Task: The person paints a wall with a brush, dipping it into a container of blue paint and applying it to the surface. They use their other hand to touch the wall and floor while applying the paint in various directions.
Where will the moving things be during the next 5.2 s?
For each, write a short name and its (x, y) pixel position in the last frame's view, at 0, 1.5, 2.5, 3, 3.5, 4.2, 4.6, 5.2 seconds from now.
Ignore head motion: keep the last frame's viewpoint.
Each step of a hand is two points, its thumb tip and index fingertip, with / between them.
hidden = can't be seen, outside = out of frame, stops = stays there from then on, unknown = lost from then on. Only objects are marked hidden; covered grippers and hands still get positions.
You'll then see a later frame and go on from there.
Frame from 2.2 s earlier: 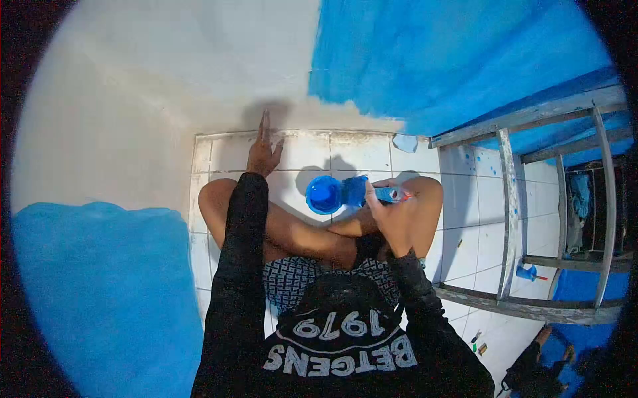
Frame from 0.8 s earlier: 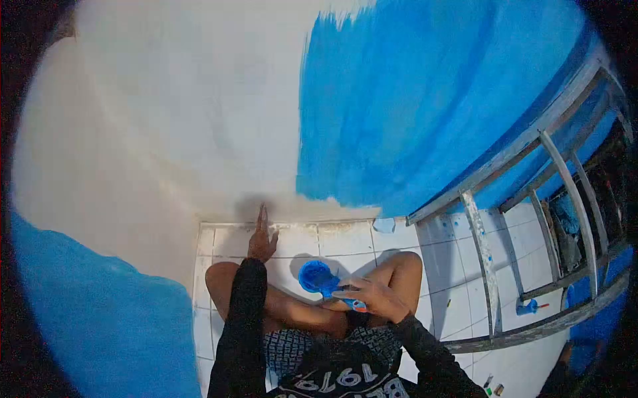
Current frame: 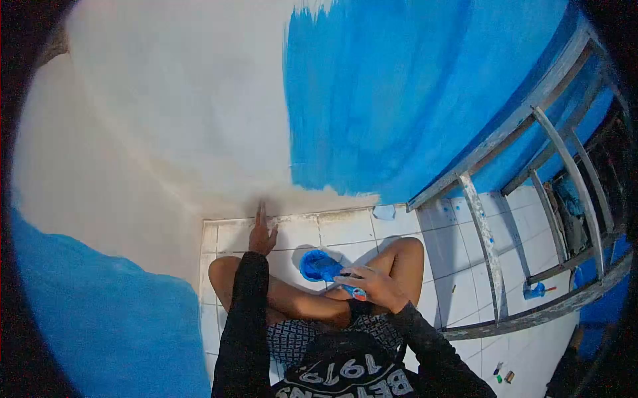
blue paintbrush with red-tipped handle: (339, 277) (343, 265) (349, 266) (352, 264) (360, 232) (343, 207) (378, 206) (346, 206)
right hand: (352, 293)/(336, 277) (346, 273)/(348, 260) (366, 257)/(356, 264) (369, 257)/(363, 265) (380, 231)/(368, 230) (348, 210)/(349, 207) (380, 209)/(381, 206) (347, 219)/(346, 208)

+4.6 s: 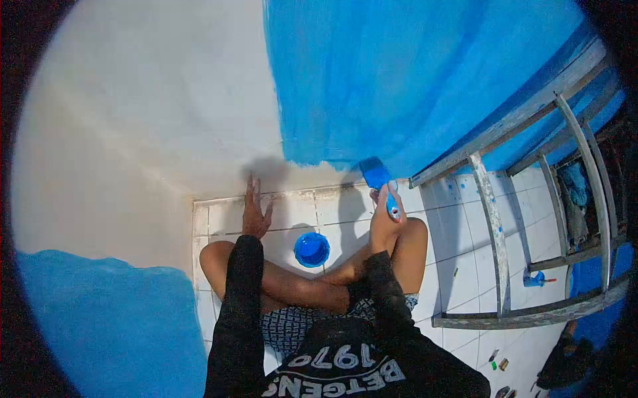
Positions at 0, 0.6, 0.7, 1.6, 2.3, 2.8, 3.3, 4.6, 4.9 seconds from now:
blue paintbrush with red-tipped handle: (381, 185) (345, 186) (368, 186) (369, 185) (385, 193) (404, 173) (384, 196) (399, 190) (401, 174)
right hand: (382, 189)/(384, 185) (346, 200)/(345, 188) (366, 199)/(368, 188) (369, 196)/(373, 186) (388, 198)/(388, 195) (405, 178)/(407, 175) (383, 198)/(384, 198) (399, 192)/(400, 193) (403, 176)/(404, 176)

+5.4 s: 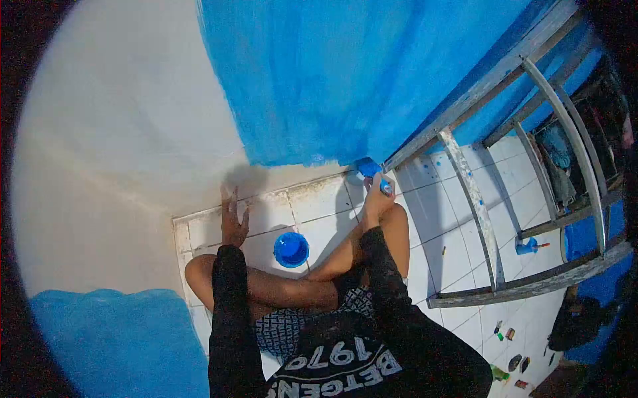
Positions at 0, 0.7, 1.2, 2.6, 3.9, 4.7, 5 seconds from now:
blue paintbrush with red-tipped handle: (375, 175) (374, 174) (397, 108) (323, 185) (312, 158) (286, 181) (287, 197)
right hand: (377, 175)/(379, 175) (375, 177)/(376, 178) (399, 103)/(400, 105) (321, 185)/(323, 186) (327, 183)/(308, 171) (304, 197)/(286, 191) (300, 209)/(289, 206)

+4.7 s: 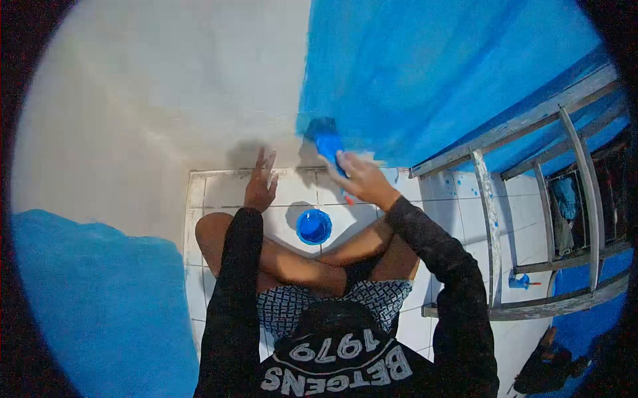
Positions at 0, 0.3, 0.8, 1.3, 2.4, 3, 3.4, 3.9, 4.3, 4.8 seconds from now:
blue paintbrush with red-tipped handle: (333, 157) (324, 175) (330, 133) (342, 129) (368, 165) (366, 164) (399, 174) (392, 179) (349, 172) (392, 170)
left hand: (273, 177)/(275, 153) (274, 178)/(274, 154) (274, 177)/(273, 152) (273, 177)/(273, 152) (274, 187)/(278, 163) (273, 190)/(275, 165) (277, 187)/(282, 162) (278, 188)/(282, 163) (278, 190)/(280, 172) (279, 186)/(283, 172)
right hand: (346, 177)/(331, 166) (333, 189)/(324, 184) (347, 148)/(328, 138) (352, 147)/(342, 137) (370, 176)/(369, 163) (364, 176)/(365, 163) (399, 177)/(402, 170) (401, 177)/(398, 177) (357, 172)/(358, 175) (394, 168)/(395, 170)

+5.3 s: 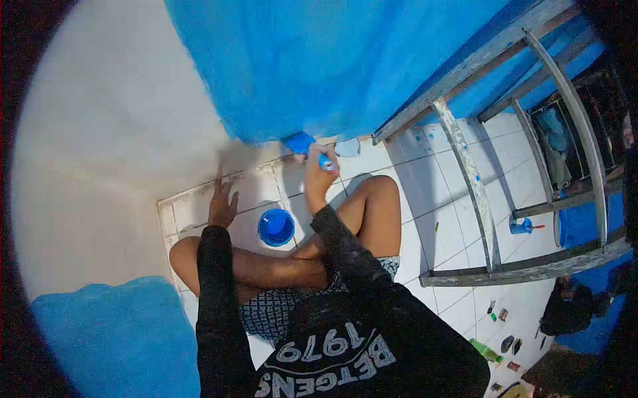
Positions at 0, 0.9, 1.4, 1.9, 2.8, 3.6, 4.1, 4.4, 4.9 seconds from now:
blue paintbrush with red-tipped handle: (310, 151) (276, 173) (274, 151) (265, 151) (265, 147) (260, 166) (279, 147) (295, 150) (298, 163)
right hand: (314, 144)/(314, 150) (273, 173)/(274, 169) (286, 157)/(269, 151) (278, 162)/(257, 152) (274, 160)/(262, 148) (271, 174)/(256, 165) (285, 155)/(279, 148) (304, 161)/(295, 151) (306, 173)/(302, 165)

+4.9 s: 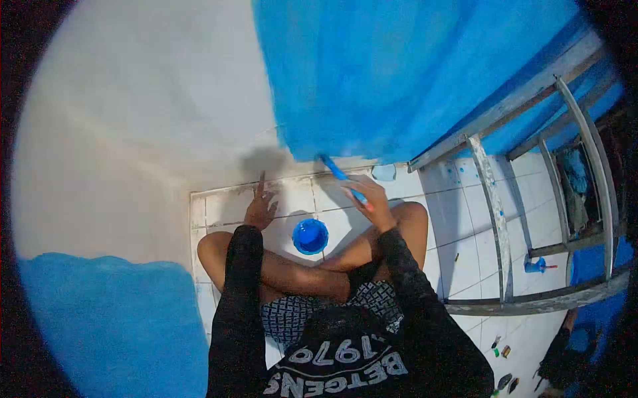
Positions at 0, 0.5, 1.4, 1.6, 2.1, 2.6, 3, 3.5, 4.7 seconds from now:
blue paintbrush with red-tipped handle: (343, 179) (413, 174) (403, 168) (351, 169) (340, 132) (321, 183) (339, 144) (347, 183) (334, 106)
right hand: (349, 189)/(347, 182) (410, 177)/(412, 172) (406, 176)/(409, 168) (359, 180)/(356, 163) (345, 144)/(331, 125) (334, 195)/(315, 184) (346, 165)/(328, 145) (357, 194)/(343, 184) (336, 116)/(327, 103)

